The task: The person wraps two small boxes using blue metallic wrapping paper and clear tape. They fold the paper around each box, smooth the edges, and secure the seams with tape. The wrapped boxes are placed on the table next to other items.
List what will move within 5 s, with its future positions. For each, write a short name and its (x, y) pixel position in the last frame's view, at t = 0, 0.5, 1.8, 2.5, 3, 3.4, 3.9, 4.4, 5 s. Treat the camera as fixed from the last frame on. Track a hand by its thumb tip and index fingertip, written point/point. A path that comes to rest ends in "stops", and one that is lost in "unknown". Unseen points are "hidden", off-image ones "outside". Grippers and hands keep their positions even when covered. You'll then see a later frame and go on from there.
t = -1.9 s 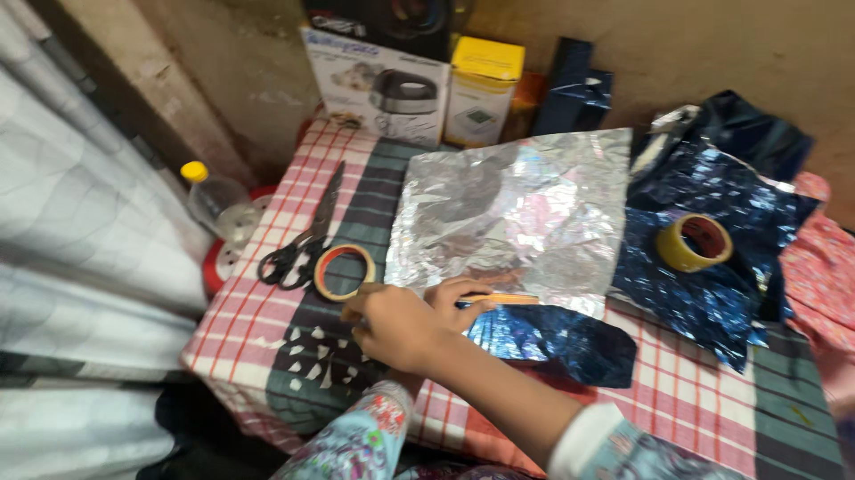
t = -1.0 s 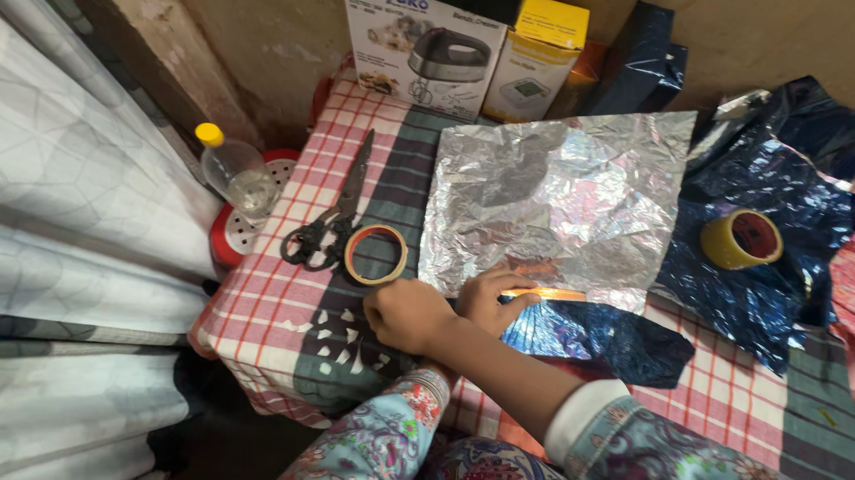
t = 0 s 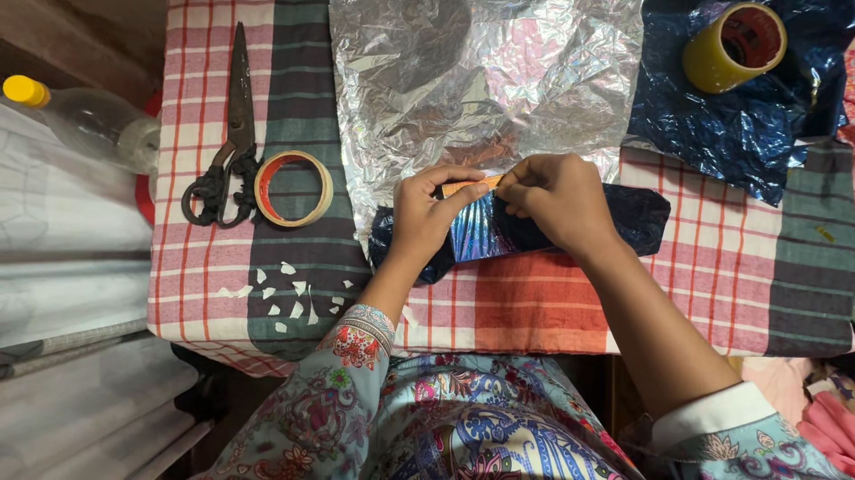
blue metallic wrapping sheet with silver back: (488, 120) (483, 120) (486, 125) (543, 198) (513, 222) (488, 212) (488, 230) (498, 223) (492, 230)
left hand: (483, 189)/(479, 179) (480, 191)/(477, 180) outside (621, 276)/(605, 267) (543, 313)/(553, 290) (456, 282)/(551, 218) (466, 313)/(507, 272) (468, 308)/(507, 284) (462, 343)/(488, 305)
right hand: (505, 189)/(507, 190) (504, 192)/(526, 173) (489, 261)/(488, 226) (474, 240)/(476, 197) (478, 241)/(481, 196) (488, 225)/(498, 179) (590, 290)/(582, 245) (668, 263)/(725, 225) (611, 255)/(608, 249)

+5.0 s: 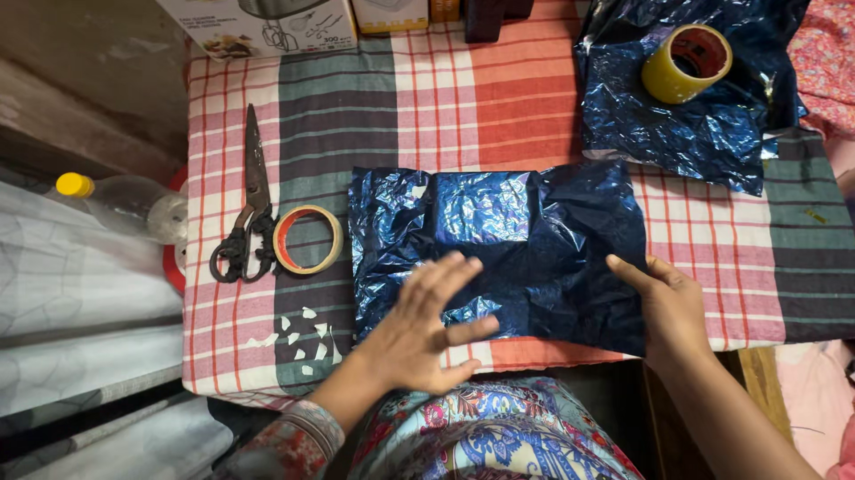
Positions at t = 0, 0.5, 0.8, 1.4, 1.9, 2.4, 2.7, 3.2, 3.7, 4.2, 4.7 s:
blue metallic wrapping sheet with silver back: (497, 253) (494, 261) (491, 250) (497, 254) (490, 247) (491, 246) (491, 243) (498, 243) (499, 241) stops
left hand: (481, 364)/(499, 322) (426, 261)/(390, 219) (422, 254)/(333, 243) (435, 257)/(424, 253) (436, 256)/(429, 258) (446, 256)/(399, 238) (471, 247)/(415, 189) (476, 249)/(476, 175) (479, 251)/(481, 174) (489, 249)/(488, 170) (490, 244)/(483, 170)
right hand: (614, 266)/(611, 260) (603, 281)/(623, 268) (539, 277)/(548, 244) (474, 328)/(494, 260) (500, 299)/(481, 261) (486, 291)/(483, 274) (488, 296)/(483, 270) (487, 301)/(484, 286) (491, 328)/(488, 295) (516, 241)/(511, 170) (520, 244)/(510, 171)

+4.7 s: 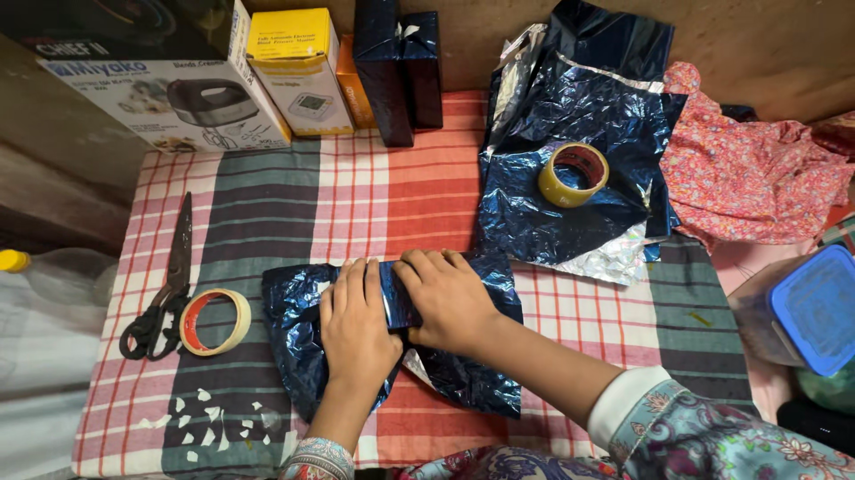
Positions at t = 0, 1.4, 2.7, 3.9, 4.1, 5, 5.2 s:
blue metallic wrapping sheet with silver back: (394, 324) (392, 304) (393, 300) (390, 300) (389, 301) (389, 305) (394, 310)
right hand: (411, 332)/(399, 264) (407, 307)/(403, 251) (401, 317)/(401, 251) (403, 322)/(401, 251) (403, 325)/(402, 253) (406, 325)/(400, 254) (410, 322)/(404, 255)

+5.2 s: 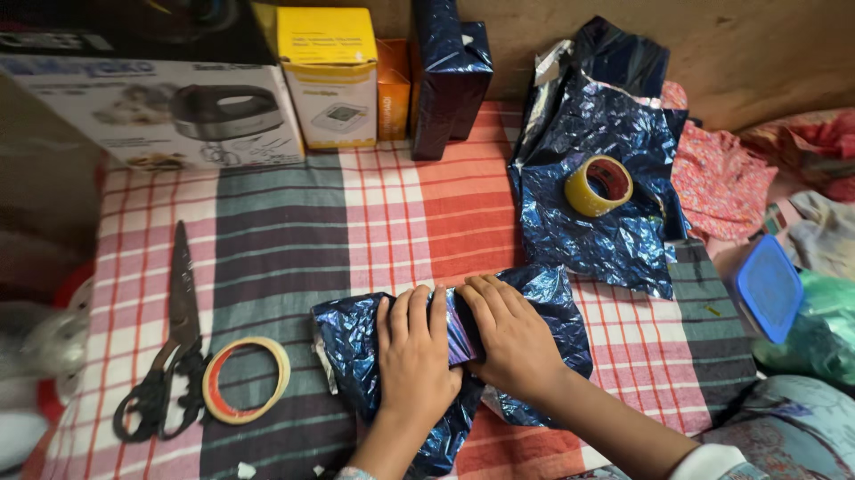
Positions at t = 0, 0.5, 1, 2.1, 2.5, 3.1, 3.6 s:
blue metallic wrapping sheet with silver back: (457, 347) (459, 349) (466, 345) (470, 311) (460, 301) (461, 294) (452, 293)
left hand: (453, 356)/(440, 286) (451, 364)/(440, 284) (441, 349)/(441, 279) (453, 327)/(436, 267) (435, 305)/(431, 267) (435, 302)/(433, 253) (432, 307)/(428, 255)
right hand: (470, 357)/(462, 287) (468, 354)/(460, 285) (473, 354)/(458, 279) (469, 311)/(436, 259) (471, 312)/(455, 256) (518, 299)/(507, 234) (466, 309)/(462, 249)

